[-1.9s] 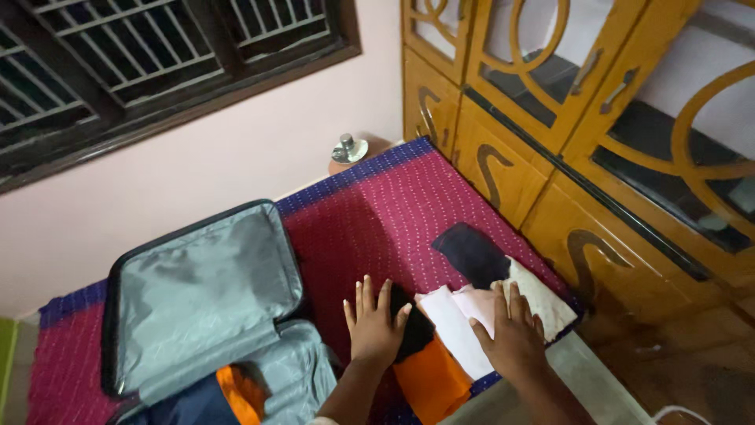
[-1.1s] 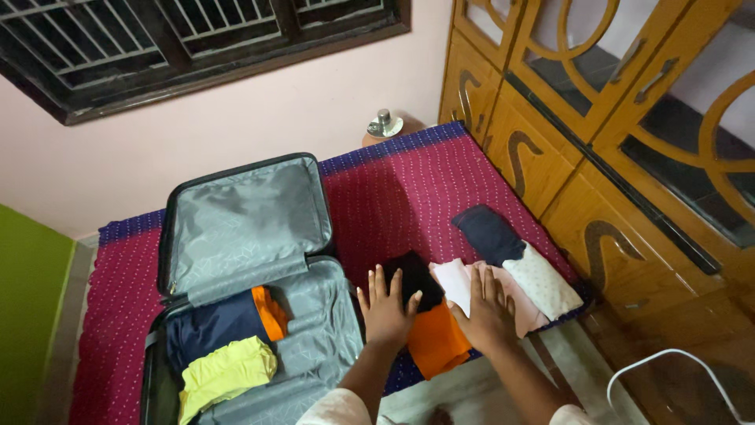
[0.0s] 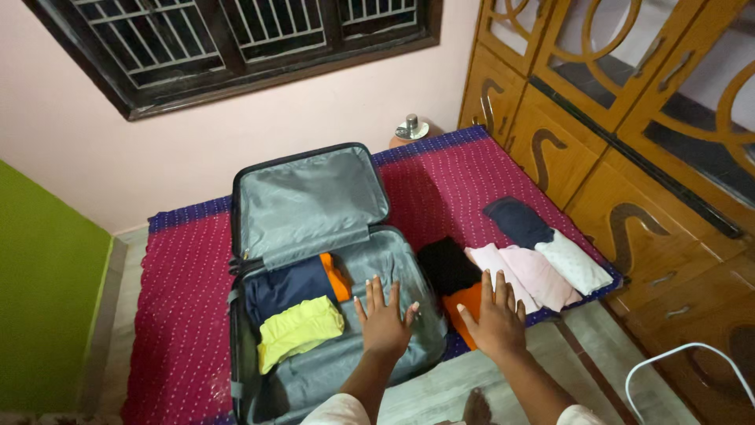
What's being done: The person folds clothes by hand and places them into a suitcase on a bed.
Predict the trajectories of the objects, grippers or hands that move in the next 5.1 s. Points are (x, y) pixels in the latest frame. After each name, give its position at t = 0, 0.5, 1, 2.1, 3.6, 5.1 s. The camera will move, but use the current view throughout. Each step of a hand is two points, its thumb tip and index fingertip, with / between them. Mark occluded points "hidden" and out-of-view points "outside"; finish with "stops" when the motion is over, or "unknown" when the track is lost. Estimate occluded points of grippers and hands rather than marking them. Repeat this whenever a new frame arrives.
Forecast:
folded yellow garment: (300, 329) (300, 329) (300, 329) (300, 329) (309, 336) (357, 318)
left hand: (415, 304)/(394, 280) (391, 331)/(367, 309) (389, 343)/(361, 322) (306, 352)/(275, 343) (292, 339)/(281, 339) (334, 316)/(335, 306)
right hand: (461, 308)/(489, 271) (442, 326)/(466, 286) (435, 331)/(450, 285) (359, 339)/(363, 295) (325, 336)/(330, 324) (377, 310)/(370, 306)

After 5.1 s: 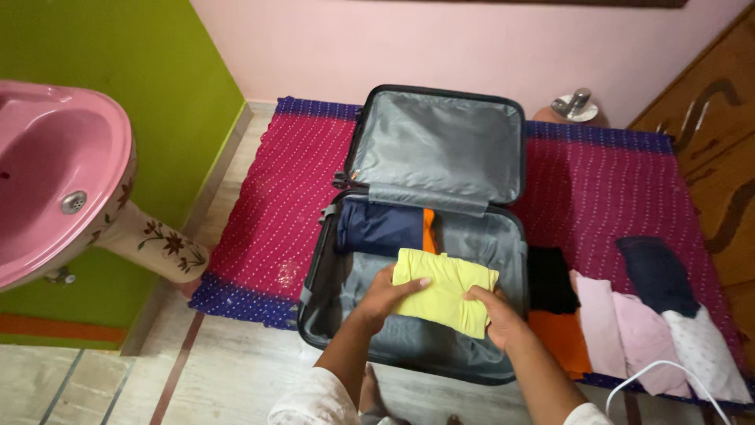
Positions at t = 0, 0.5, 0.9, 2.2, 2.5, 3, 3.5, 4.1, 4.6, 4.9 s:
folded yellow garment: (444, 292) (502, 313) (533, 321) (627, 293) (632, 297) (636, 292) (639, 284) (622, 277) (616, 276) (616, 274)
left hand: (427, 282)/(429, 271) (478, 289)/(476, 282) (515, 300)/(512, 287) (622, 251)/(618, 237) (634, 259)/(631, 243) (639, 250)/(636, 244) (639, 253)/(642, 245) (627, 254)/(626, 244) (616, 263)/(625, 243) (616, 267)/(627, 243)
right hand: (467, 294)/(458, 285) (528, 308)/(514, 303) (559, 323)/(558, 309) (651, 308)/(647, 297) (659, 313)/(655, 305) (658, 318)/(657, 305) (654, 304)/(661, 295) (632, 294)/(635, 285) (619, 293)/(652, 285) (621, 288)/(647, 273)

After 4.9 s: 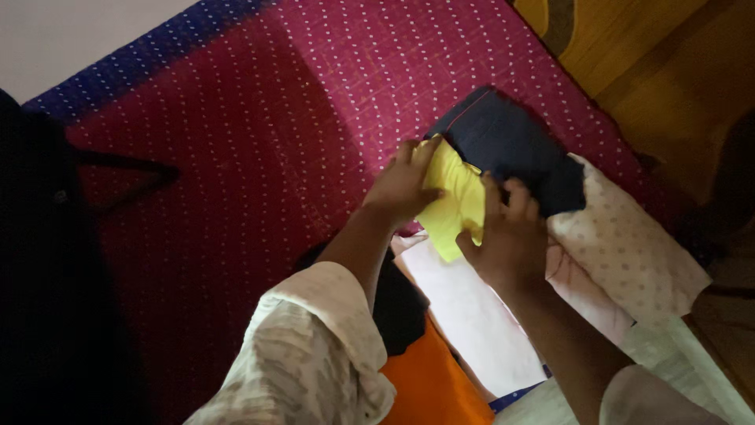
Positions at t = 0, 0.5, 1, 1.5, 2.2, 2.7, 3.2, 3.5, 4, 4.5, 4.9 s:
left hand: (440, 195)/(433, 135) (449, 218)/(438, 159) (453, 228)/(446, 171) (451, 229)/(443, 171) (438, 284)/(433, 226) (444, 337)/(437, 264) outside/(277, 312) outside unknown
right hand: (465, 237)/(489, 179) (444, 239)/(469, 192) (437, 240)/(458, 194) (439, 245)/(457, 198) (469, 315)/(491, 259) (495, 357)/(543, 295) outside outside unknown

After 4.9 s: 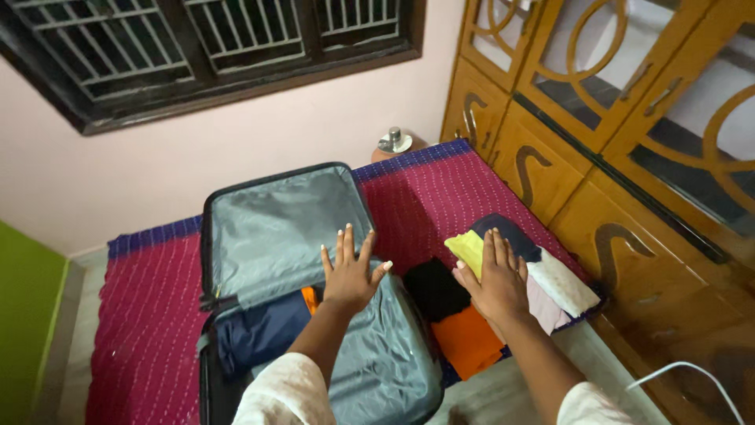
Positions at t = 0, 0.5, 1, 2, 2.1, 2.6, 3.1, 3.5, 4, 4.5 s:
navy shorts with orange band: (264, 331) (264, 331) (264, 331) (264, 331) (264, 331) (264, 331) (264, 331) (280, 331) (286, 331) (288, 330)
left hand: (389, 266)/(370, 233) (375, 295)/(353, 263) (365, 339)/(333, 314) (252, 360)/(221, 347) (249, 360)/(220, 347) (243, 352)/(219, 348) (254, 338)/(217, 341) (255, 340)/(211, 344) (254, 336)/(233, 344) (257, 333)/(228, 342)
right hand: (460, 266)/(492, 233) (441, 275)/(460, 236) (425, 297)/(434, 251) (323, 327)/(334, 278) (319, 328)/(330, 280) (309, 331)/(321, 287) (304, 332)/(322, 294) (301, 336)/(323, 304) (298, 323)/(310, 317) (303, 326)/(328, 300)

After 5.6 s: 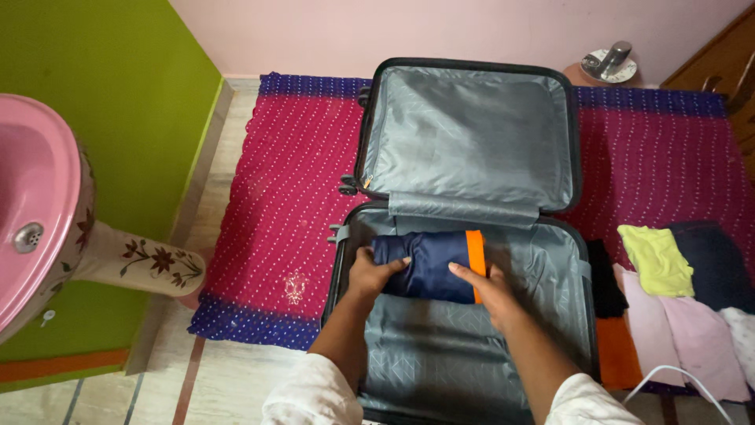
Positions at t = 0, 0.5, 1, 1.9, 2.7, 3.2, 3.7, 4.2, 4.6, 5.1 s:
navy shorts with orange band: (428, 266) (434, 278) (447, 281) (483, 274) (582, 310) (628, 325) (675, 324) (709, 319) (722, 313) (711, 309)
left hand: (404, 261)/(373, 250) (403, 274)/(395, 264) (414, 271)/(400, 257) (443, 266)/(423, 256) (558, 310)/(525, 296) (609, 324)/(549, 299) (665, 311)/(610, 287) (703, 285)/(656, 266) (729, 272)/(690, 258) (723, 266)/(697, 256)
right hand: (454, 269)/(463, 264) (463, 278)/(476, 273) (490, 286)/(489, 276) (548, 284)/(542, 281) (680, 333)/(653, 312) (740, 355)/(714, 335) outside outside outside outside

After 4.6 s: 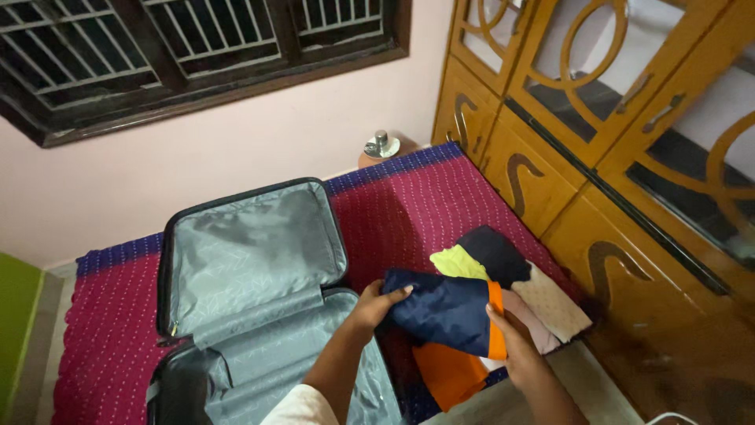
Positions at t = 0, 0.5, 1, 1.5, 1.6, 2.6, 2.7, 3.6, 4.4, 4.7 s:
navy shorts with orange band: (444, 312) (444, 310) (446, 314) (436, 322) (435, 322) (437, 304) (436, 300) (410, 269) stops
left hand: (407, 289)/(402, 285) (412, 284)/(410, 280) (416, 277)/(409, 277) (415, 283)/(404, 284) (414, 285)/(406, 286) (424, 272)/(412, 269) (422, 270)/(410, 267) (382, 263)/(369, 266) (386, 267)/(365, 269) (403, 267)/(388, 255)
right hand: (492, 310)/(484, 309) (487, 312)/(478, 309) (484, 322)/(478, 318) (465, 339)/(462, 335) (464, 340)/(461, 336) (459, 319)/(457, 317) (458, 315)/(456, 313) (432, 274)/(435, 253) (426, 272)/(424, 251) (419, 277)/(417, 256)

